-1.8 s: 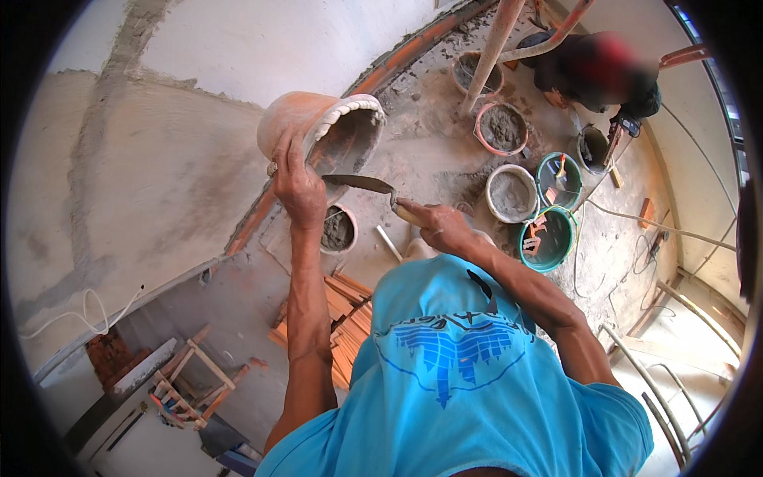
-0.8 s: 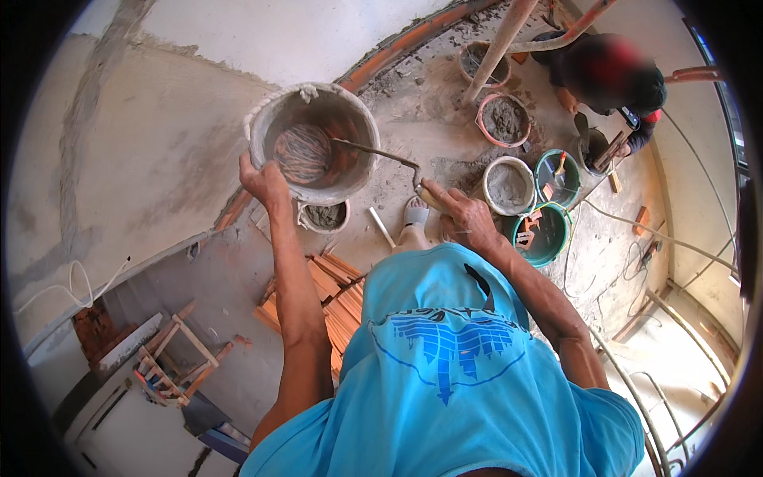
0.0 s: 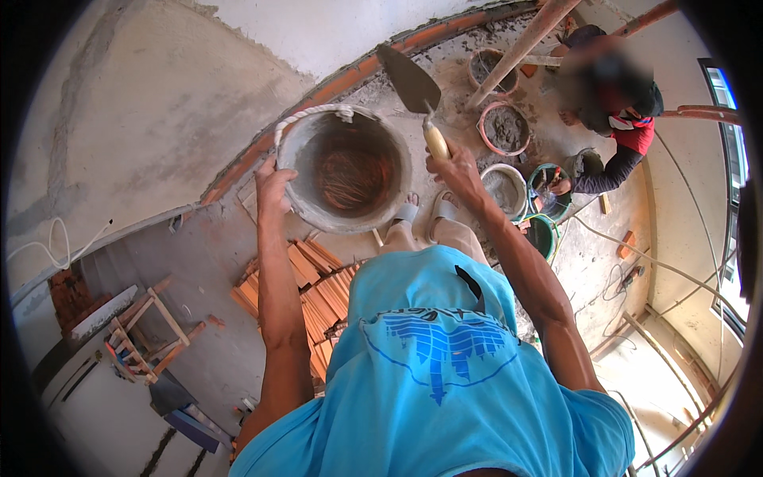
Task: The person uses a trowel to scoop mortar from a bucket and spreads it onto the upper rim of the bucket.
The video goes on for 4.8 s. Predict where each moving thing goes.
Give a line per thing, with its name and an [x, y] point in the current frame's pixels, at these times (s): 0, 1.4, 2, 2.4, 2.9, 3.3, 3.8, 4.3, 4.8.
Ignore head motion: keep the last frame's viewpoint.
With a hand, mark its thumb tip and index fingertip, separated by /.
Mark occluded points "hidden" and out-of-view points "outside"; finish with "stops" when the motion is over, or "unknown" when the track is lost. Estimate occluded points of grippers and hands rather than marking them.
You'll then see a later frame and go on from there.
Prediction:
orange mortar-stained bucket: [345, 168] [333, 157] [338, 147] [336, 148] [335, 153] [346, 151] [342, 146] [343, 151] [342, 144]
wooden-handled steel trowel: [423, 103] [432, 120] [381, 141] [364, 183] [374, 184] [386, 164] [386, 160] [382, 171] [369, 180]
left hand: [294, 172]/[291, 151] [312, 191]/[291, 172] [314, 167]/[307, 131] [312, 163]/[307, 130] [312, 156]/[309, 128] [318, 153]/[316, 124] [312, 153]/[311, 127] [311, 155]/[309, 131] [303, 155]/[302, 129]
right hand: [429, 166]/[429, 152] [444, 190]/[440, 169] [419, 181]/[391, 153] [407, 219]/[378, 189] [412, 216]/[385, 184] [427, 205]/[399, 178] [430, 202]/[400, 177] [424, 210]/[395, 182] [416, 223]/[386, 190]

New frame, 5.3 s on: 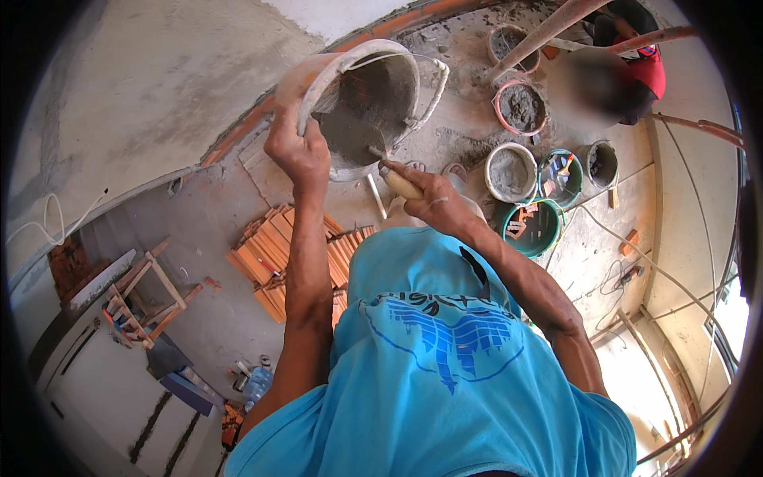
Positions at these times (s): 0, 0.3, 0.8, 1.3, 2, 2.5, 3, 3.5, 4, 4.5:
orange mortar-stained bucket: [352, 109] [351, 108] [351, 101] [342, 97] [337, 114] [351, 126] [349, 121] [397, 143] [398, 156] [392, 153]
wooden-handled steel trowel: [373, 149] [376, 142] [361, 146] [377, 134] [412, 138] [465, 130] [447, 148] [476, 64] [483, 91] [487, 95]
left hand: [306, 120]/[306, 93] [307, 116]/[305, 89] [305, 111]/[303, 87] [301, 114]/[298, 88] [303, 124]/[301, 97] [299, 136]/[296, 124] [303, 129]/[297, 117] [335, 120]/[337, 110] [343, 161]/[338, 160] [338, 145]/[338, 138]
right hand: [415, 206]/[388, 163] [411, 191]/[389, 153] [403, 194]/[378, 151] [414, 199]/[394, 153] [451, 198]/[432, 154] [489, 191]/[484, 151] [475, 209]/[469, 177] [467, 129]/[470, 117] [461, 142]/[466, 131] [471, 153]/[478, 145]

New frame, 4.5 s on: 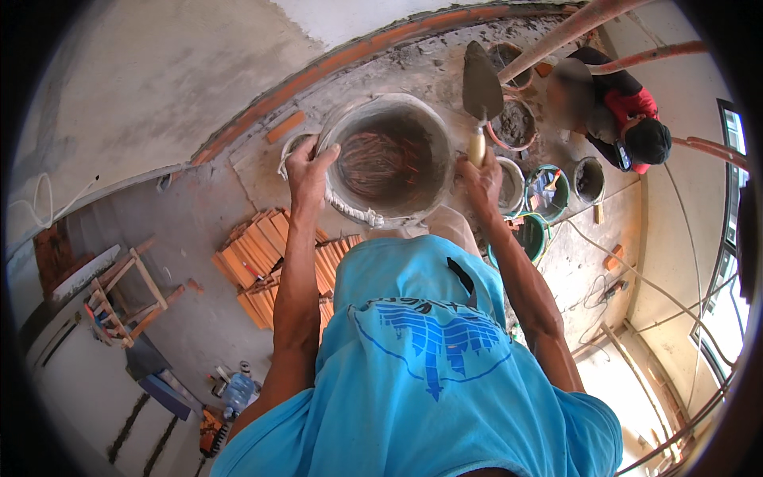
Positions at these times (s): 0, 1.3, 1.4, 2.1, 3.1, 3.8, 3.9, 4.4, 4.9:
orange mortar-stained bucket: [386, 159] [356, 122] [353, 125] [360, 132] [352, 122] [365, 129] [368, 127] [368, 117] [373, 119]
wooden-handled steel trowel: [483, 107] [401, 106] [397, 101] [410, 117] [392, 161] [411, 134] [408, 139] [400, 153] [398, 152]
left hand: [334, 147]/[334, 140] [313, 106]/[317, 85] [314, 106]/[318, 86] [325, 112]/[328, 93] [316, 106]/[318, 94] [323, 111]/[322, 102] [327, 110]/[325, 96] [324, 104]/[325, 94] [330, 106]/[330, 95]
right hand: [464, 163]/[471, 156] [441, 158]/[411, 125] [438, 155]/[408, 122] [448, 166]/[424, 135] [433, 206]/[408, 169] [448, 189]/[419, 153] [449, 191]/[419, 155] [439, 207]/[414, 168] [437, 206]/[414, 165]

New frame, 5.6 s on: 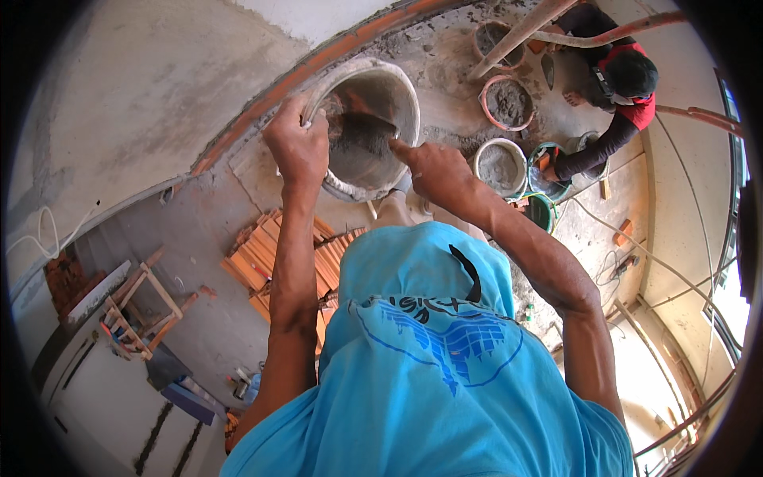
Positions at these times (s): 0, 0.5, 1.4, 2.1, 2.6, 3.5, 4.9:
orange mortar-stained bucket: [359, 129] [353, 128] [355, 122] [357, 116] [358, 108] [349, 104] [361, 108]
wooden-handled steel trowel: [386, 130] [396, 112] [399, 114] [395, 103] [388, 102] [366, 127] [378, 130]
left hand: [317, 114]/[315, 97] [310, 118]/[309, 99] [299, 108]/[294, 93] [294, 101]/[290, 87] [292, 92]/[287, 78] [281, 91]/[276, 78] [301, 88]/[299, 77]
right hand: [421, 168]/[394, 139] [436, 155]/[406, 130] [442, 158]/[415, 128] [447, 151]/[410, 122] [441, 148]/[408, 123] [421, 165]/[390, 138] [433, 168]/[404, 141]

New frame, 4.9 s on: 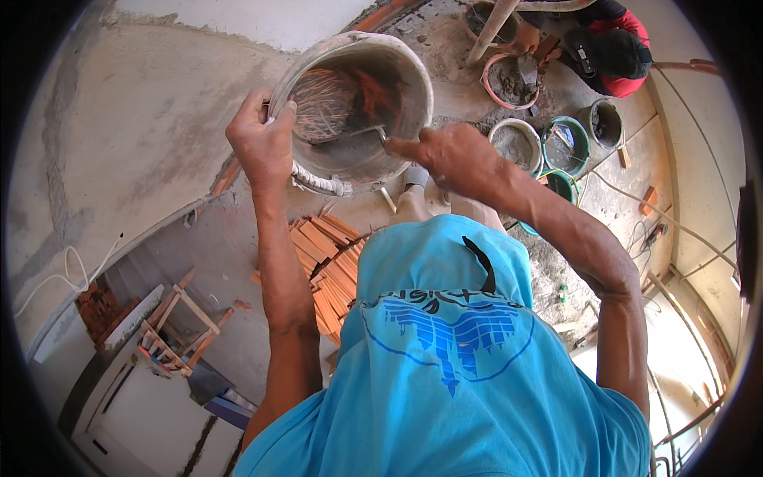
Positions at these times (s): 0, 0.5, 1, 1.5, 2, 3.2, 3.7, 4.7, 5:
wooden-handled steel trowel: [373, 131] [384, 137] [381, 128] [387, 132] [379, 121] [388, 113] [381, 120] [395, 133] [396, 123]
left hand: [289, 104]/[285, 94] [304, 111]/[297, 93] [293, 115]/[288, 104] [295, 115]/[289, 99] [303, 116]/[300, 97] [289, 113]/[286, 98] [295, 107]/[293, 88] [298, 97]/[295, 76] [299, 93]/[297, 75]
right hand: [434, 161]/[400, 139] [440, 175]/[407, 148] [432, 170]/[404, 144] [439, 168]/[418, 151] [424, 159]/[397, 128] [433, 158]/[403, 127] [432, 166]/[398, 133] [450, 181]/[415, 148] [452, 165]/[415, 135]

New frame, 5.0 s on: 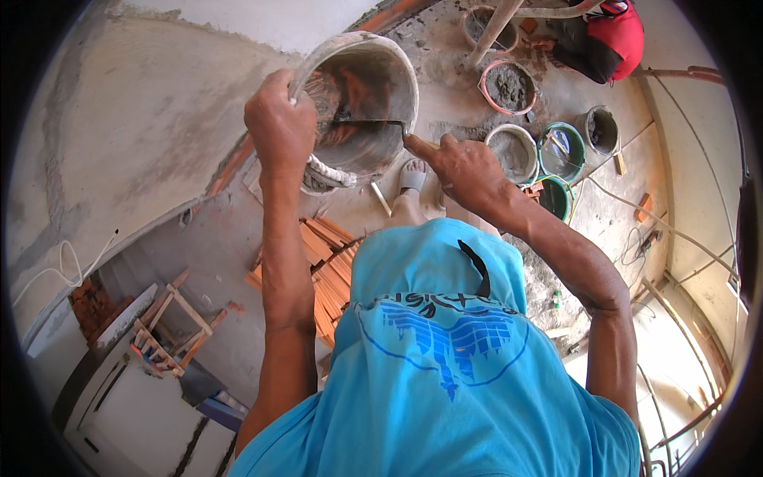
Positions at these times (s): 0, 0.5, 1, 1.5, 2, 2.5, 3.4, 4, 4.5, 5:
orange mortar-stained bucket: [352, 109] [359, 119] [368, 126] [365, 114] [368, 110] [355, 97] [343, 107] [332, 74] [323, 78] [326, 79]
wooden-handled steel trowel: [392, 125] [389, 102] [390, 125] [397, 90] [403, 106] [400, 100] [379, 117] [396, 73] [380, 86] [404, 111]
left hand: [297, 93]/[295, 75] [310, 90]/[307, 82] [323, 93]/[327, 76] [318, 89]/[321, 74] [314, 92]/[314, 71] [296, 99]/[299, 75] [292, 91]/[298, 66] [273, 85]/[271, 69] [253, 95]/[252, 73] [294, 127]/[300, 107]
right hand: [447, 168]/[411, 138] [431, 145]/[416, 118] [429, 153]/[398, 133] [439, 134]/[404, 106] [455, 134]/[430, 123] [449, 127]/[419, 108] [435, 148]/[401, 129] [449, 124]/[417, 88] [448, 135]/[404, 101] [463, 162]/[435, 130]

